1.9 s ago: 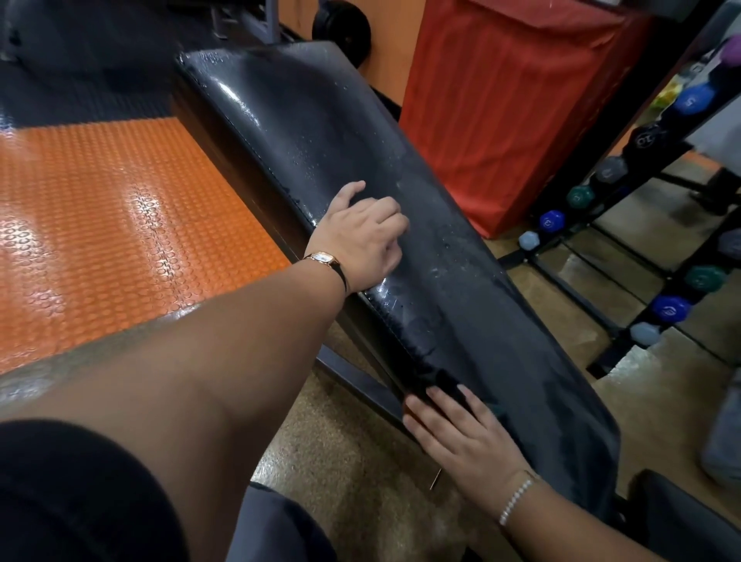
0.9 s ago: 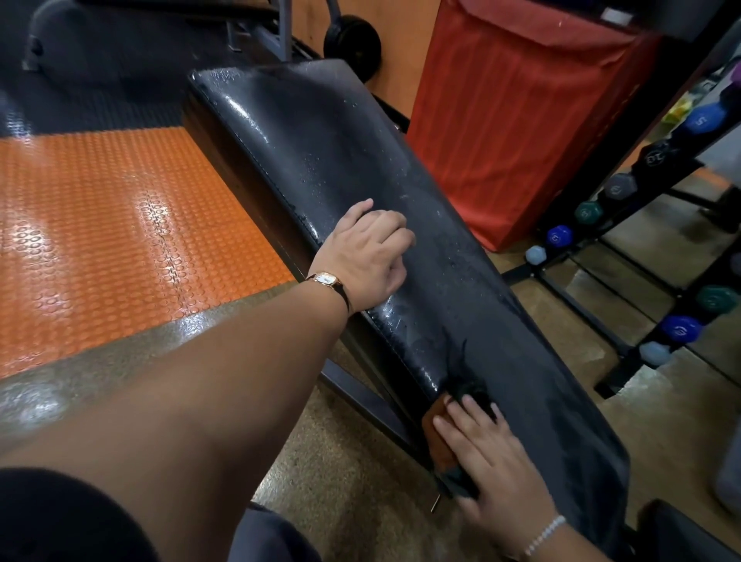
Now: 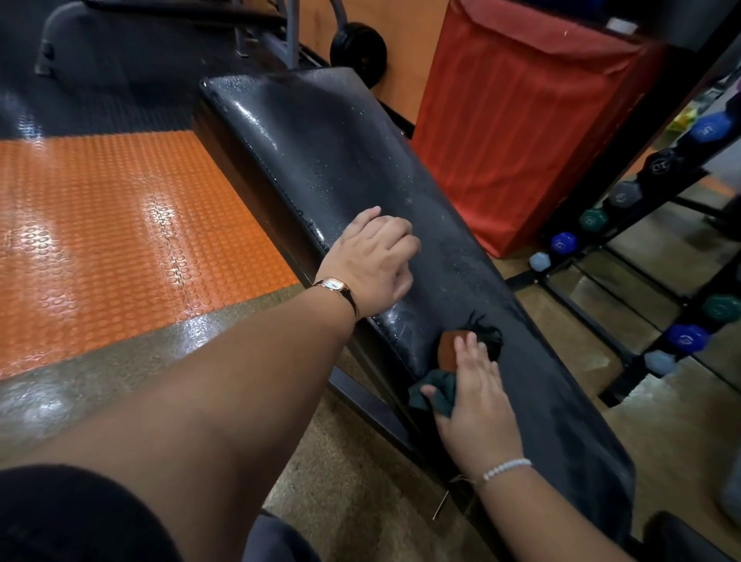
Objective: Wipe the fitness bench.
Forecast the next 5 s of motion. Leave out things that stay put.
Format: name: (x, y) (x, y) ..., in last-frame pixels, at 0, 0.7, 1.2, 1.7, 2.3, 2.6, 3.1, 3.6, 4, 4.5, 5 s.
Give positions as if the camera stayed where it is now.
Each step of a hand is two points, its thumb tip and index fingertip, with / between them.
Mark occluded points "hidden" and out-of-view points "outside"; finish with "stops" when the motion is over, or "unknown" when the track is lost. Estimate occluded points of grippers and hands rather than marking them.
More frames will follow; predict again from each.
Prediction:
dark green and orange cleaning cloth: (455, 365) (499, 345) (477, 334) (471, 338) (513, 327) (490, 303) (486, 296) (493, 313) (476, 318) (487, 311) (475, 312)
right hand: (425, 381)/(460, 329) (484, 335)/(516, 314) (480, 307)/(477, 299) (452, 333)/(481, 295) (507, 315)/(519, 295) (488, 285)/(497, 268) (485, 283)/(491, 266) (495, 299)/(493, 283) (473, 311)/(466, 297) (487, 301)/(483, 283) (468, 303)/(467, 283)

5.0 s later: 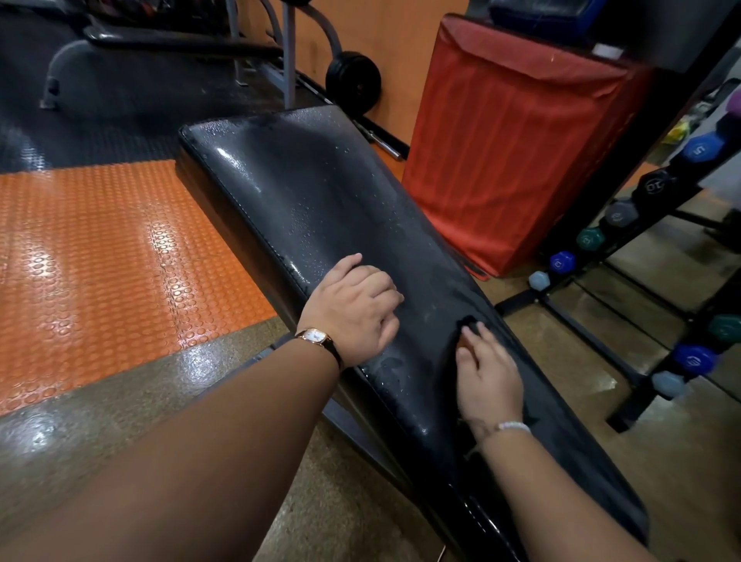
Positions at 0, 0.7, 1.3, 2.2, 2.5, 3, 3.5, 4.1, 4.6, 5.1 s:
dark green and orange cleaning cloth: (469, 353) (443, 394) (452, 366) (432, 366) (442, 364) (402, 342) (385, 336) (376, 327) (360, 304) (363, 299)
left hand: (389, 307)/(391, 302) (387, 308)/(392, 303) (388, 308)/(390, 304) (396, 341)/(410, 334) (481, 386)/(472, 356) (420, 398)/(421, 376) (410, 390)/(409, 365) (397, 367)/(394, 355) (383, 330)/(378, 322) (383, 323)/(380, 316)
right hand: (460, 344)/(459, 322) (421, 411)/(412, 391) (437, 368)/(431, 346) (425, 380)/(445, 345) (507, 425)/(500, 396) (487, 436)/(484, 429) (489, 443)/(484, 430) (491, 430)/(491, 421) (504, 322)/(491, 318) (502, 325)/(494, 314)

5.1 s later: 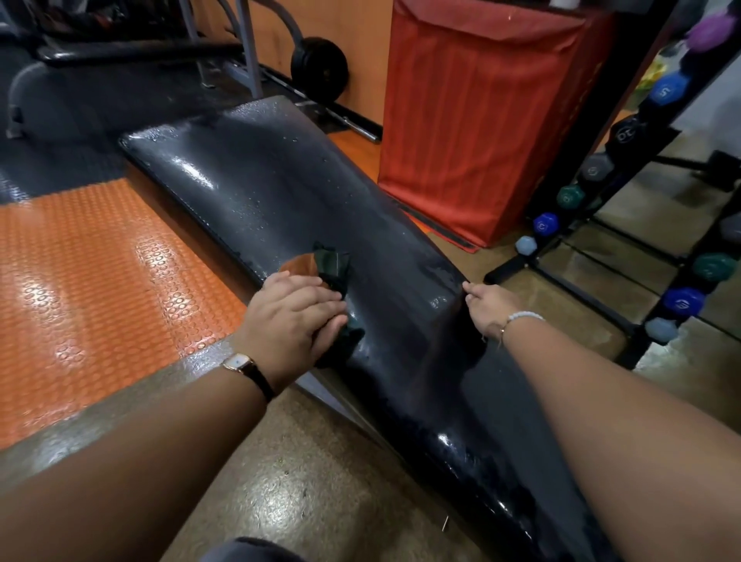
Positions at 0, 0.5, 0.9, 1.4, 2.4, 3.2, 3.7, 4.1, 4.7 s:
dark green and orange cleaning cloth: (322, 284) (302, 317) (306, 346) (268, 318) (271, 329) (323, 306) (366, 337) (394, 332) (351, 288)
left hand: (343, 304)/(342, 298) (321, 326)/(302, 299) (307, 347)/(278, 324) (266, 296)/(244, 291) (291, 313)/(276, 314) (347, 354)/(353, 336) (378, 379)/(383, 373) (407, 371)/(411, 369) (361, 325)/(363, 322)

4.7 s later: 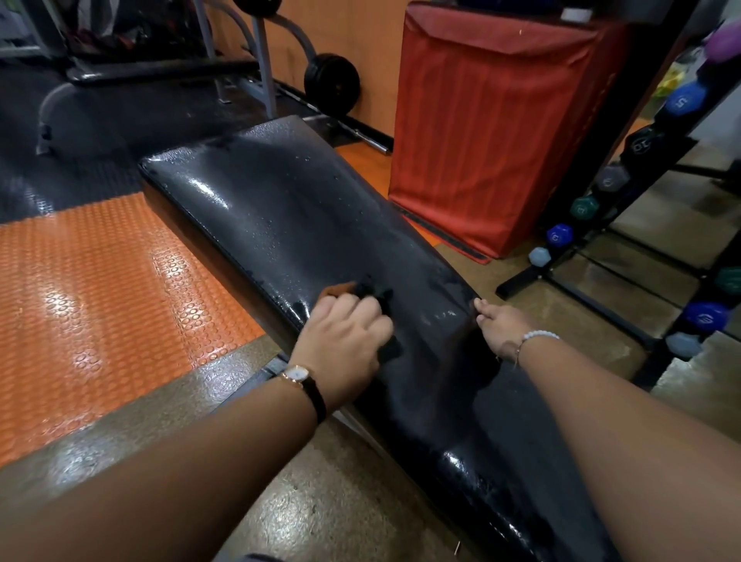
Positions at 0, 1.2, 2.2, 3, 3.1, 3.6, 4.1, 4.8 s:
dark green and orange cleaning cloth: (361, 307) (390, 347) (418, 282) (482, 325) (463, 317) (447, 291) (435, 273) (381, 270)
left hand: (371, 344)/(373, 341) (406, 391)/(387, 339) (304, 247)/(321, 238) (309, 249)/(323, 239) (307, 250)/(321, 240) (309, 249)/(321, 238) (311, 252)/(321, 236) (313, 254)/(322, 238)
right hand: (481, 312)/(474, 298) (413, 384)/(391, 345) (400, 274)/(402, 257) (477, 302)/(479, 295) (460, 296)/(461, 286) (439, 276)/(435, 264) (425, 275)/(430, 253) (369, 282)/(364, 263)

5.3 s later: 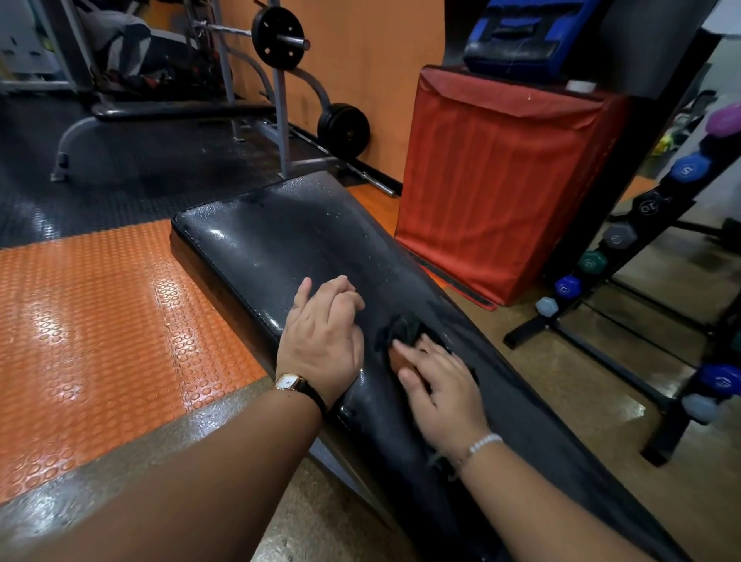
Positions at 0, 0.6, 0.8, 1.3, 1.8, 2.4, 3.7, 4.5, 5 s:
dark green and orange cleaning cloth: (411, 350) (413, 341) (406, 321) (392, 338) (410, 321) (443, 313) (416, 272) (420, 281) (404, 254)
left hand: (344, 320)/(356, 304) (345, 321)/(357, 304) (346, 322)/(357, 305) (345, 322)/(355, 306) (346, 321)/(355, 306) (353, 290)/(349, 284) (222, 186)/(225, 204) (221, 187)/(219, 205) (221, 188)/(219, 205)
right hand: (402, 367)/(391, 340) (406, 358)/(399, 329) (395, 325)/(395, 299) (381, 363)/(374, 333) (402, 335)/(392, 311) (433, 325)/(435, 303) (422, 250)/(421, 258) (424, 259)/(423, 262) (395, 252)/(401, 244)

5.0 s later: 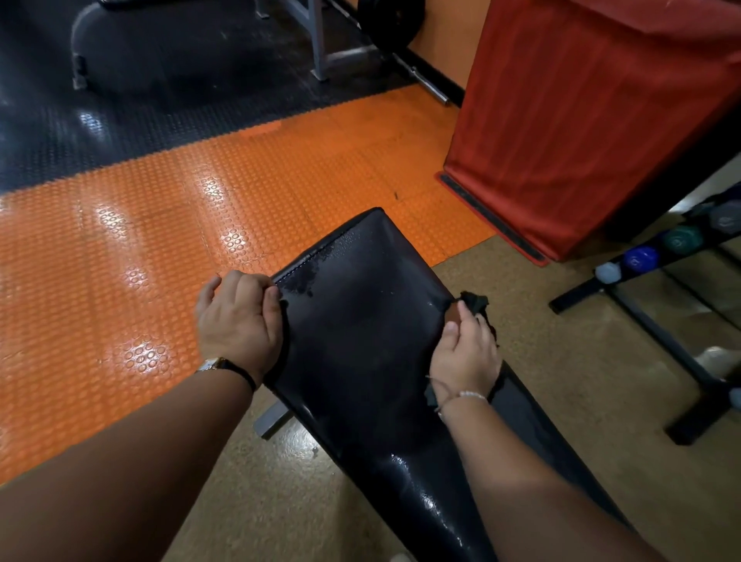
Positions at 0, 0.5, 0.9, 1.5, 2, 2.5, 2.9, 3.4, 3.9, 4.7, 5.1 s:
dark green and orange cleaning cloth: (463, 324) (413, 369) (392, 385) (365, 413) (369, 383) (432, 374) (434, 379) (419, 364) (455, 356) (412, 293) (416, 271)
right hand: (453, 325)/(460, 304) (402, 388)/(406, 356) (371, 401)/(387, 367) (344, 439)/(355, 402) (343, 397)/(369, 361) (413, 375)/(430, 353) (416, 387)/(426, 357) (402, 382)/(409, 347) (439, 369)/(450, 338) (399, 313)/(402, 286) (404, 281)/(409, 257)

